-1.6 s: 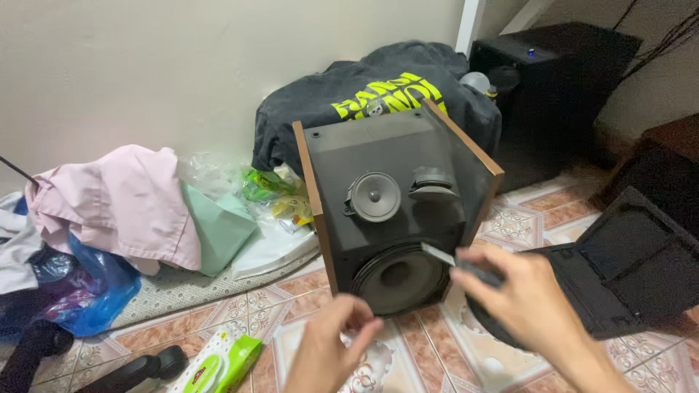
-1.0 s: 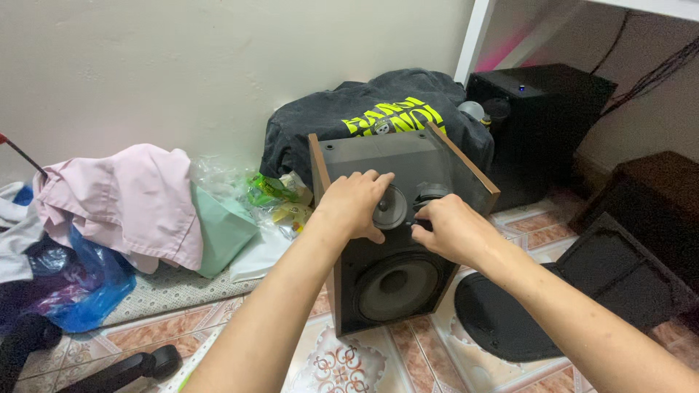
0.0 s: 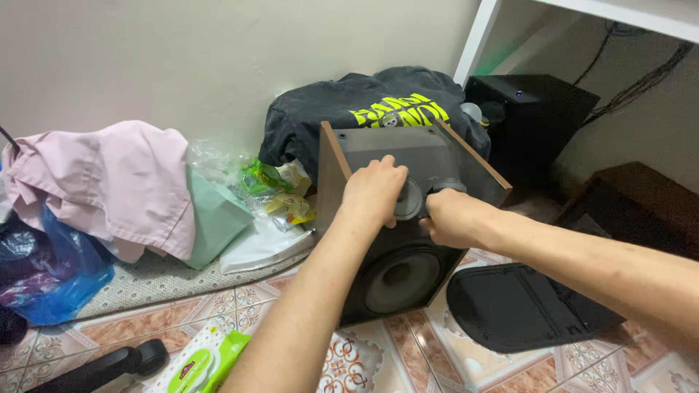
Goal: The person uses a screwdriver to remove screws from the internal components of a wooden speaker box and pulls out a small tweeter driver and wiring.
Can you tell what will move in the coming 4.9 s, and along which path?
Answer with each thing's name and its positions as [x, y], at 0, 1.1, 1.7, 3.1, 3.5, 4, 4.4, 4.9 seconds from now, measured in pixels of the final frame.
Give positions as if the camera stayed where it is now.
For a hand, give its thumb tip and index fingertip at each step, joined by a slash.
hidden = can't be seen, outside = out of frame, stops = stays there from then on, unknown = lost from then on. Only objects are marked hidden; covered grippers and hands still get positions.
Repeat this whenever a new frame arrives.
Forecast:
right hand: [428, 215]/[442, 226] [439, 239]/[444, 231] [428, 215]/[442, 224] [420, 223]/[431, 228] [420, 219]/[432, 220] [433, 229]/[453, 242] [421, 216]/[427, 229] [420, 199]/[430, 228]

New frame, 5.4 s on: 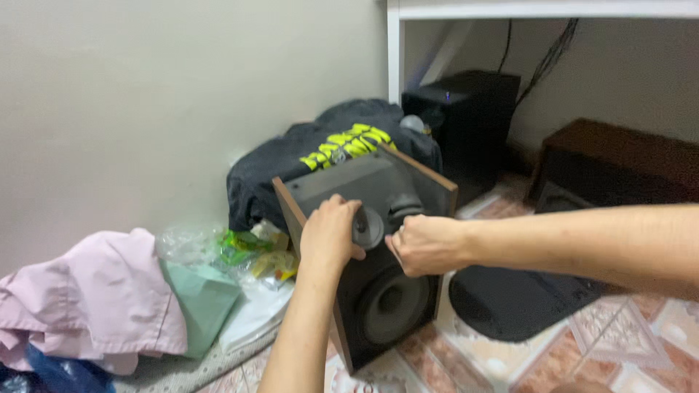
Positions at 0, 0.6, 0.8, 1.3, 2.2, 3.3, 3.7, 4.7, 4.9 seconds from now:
right hand: [412, 245]/[412, 245] [407, 244]/[416, 244] [395, 236]/[405, 240] [390, 234]/[409, 239] [399, 238]/[407, 237] [387, 235]/[414, 230] [408, 224]/[395, 224] [380, 250]/[382, 237] [381, 249]/[381, 242]

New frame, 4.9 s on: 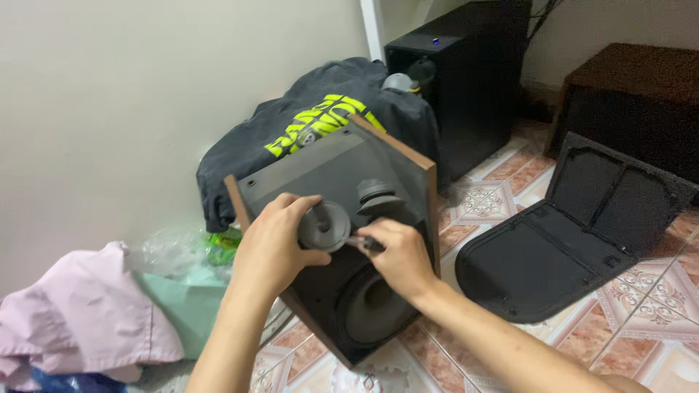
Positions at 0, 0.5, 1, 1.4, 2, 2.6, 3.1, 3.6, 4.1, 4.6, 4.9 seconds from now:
black-handled screwdriver: [365, 242] [359, 251] [351, 261] [460, 294] [518, 292] [467, 278] [298, 262] [294, 259] [287, 256] hidden hidden
left hand: [325, 266]/[317, 201] [322, 266]/[315, 203] [321, 268]/[315, 204] [322, 268]/[316, 202] [322, 265]/[312, 203] [224, 218]/[225, 184] outside outside outside outside outside
right hand: [356, 243]/[355, 234] [352, 245]/[355, 236] [354, 252]/[349, 244] [442, 294]/[440, 286] [513, 299]/[527, 306] [474, 300]/[448, 281] [292, 273]/[297, 264] [300, 257]/[324, 253] [293, 250]/[312, 251] [283, 251]/[302, 261] [295, 254]/[330, 236]

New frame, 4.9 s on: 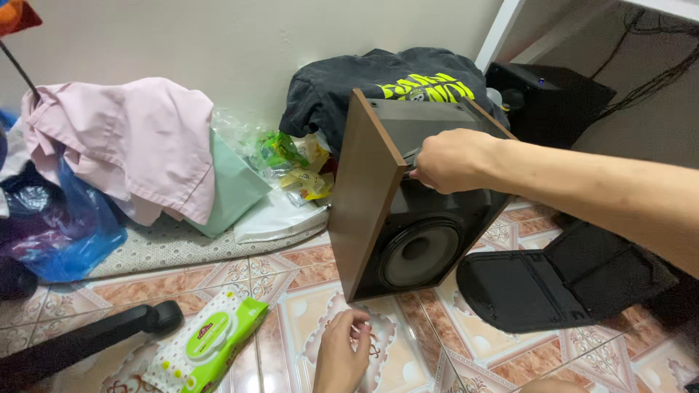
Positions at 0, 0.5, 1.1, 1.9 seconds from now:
right hand: [413, 174]/[447, 174] [422, 177]/[438, 179] [418, 168]/[427, 177] [448, 179]/[443, 183]

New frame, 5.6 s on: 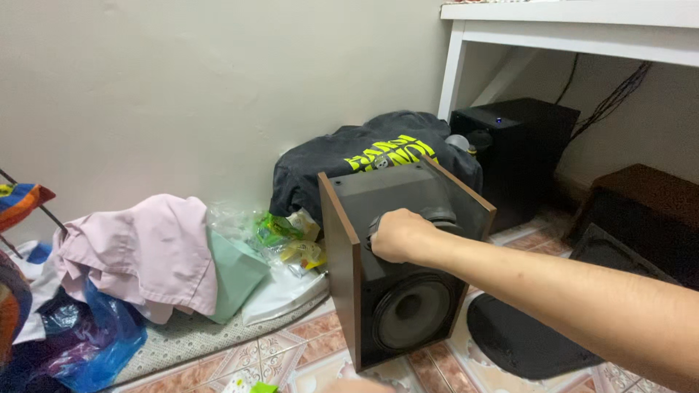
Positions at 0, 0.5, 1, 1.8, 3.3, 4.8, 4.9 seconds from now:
left hand: [347, 392]/[361, 384] [378, 267]/[385, 194] [377, 245]/[392, 226] [390, 245]/[384, 229] [375, 242]/[366, 239] [375, 262]/[367, 248] [373, 257]/[369, 246]
right hand: [367, 236]/[390, 247] [380, 251]/[388, 258] [377, 251]/[392, 238] [388, 242]/[387, 226] [385, 243]/[386, 228] [409, 259]/[401, 266] [427, 264]/[418, 272]

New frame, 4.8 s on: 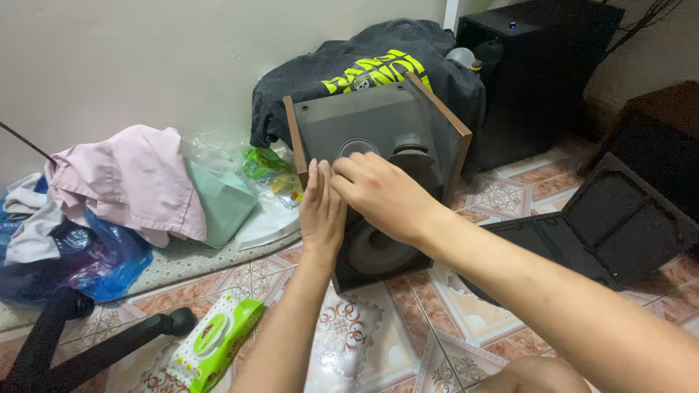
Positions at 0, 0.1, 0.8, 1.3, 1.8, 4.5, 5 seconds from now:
left hand: [336, 187]/[329, 172] [333, 181]/[329, 170] [325, 184]/[324, 186] [321, 188]/[326, 188] [336, 162]/[337, 173] [431, 285]/[423, 294] unknown
right hand: [350, 180]/[342, 188] [365, 185]/[357, 193] [553, 304]/[547, 296] [553, 301]/[534, 295] [541, 299]/[523, 294] unknown

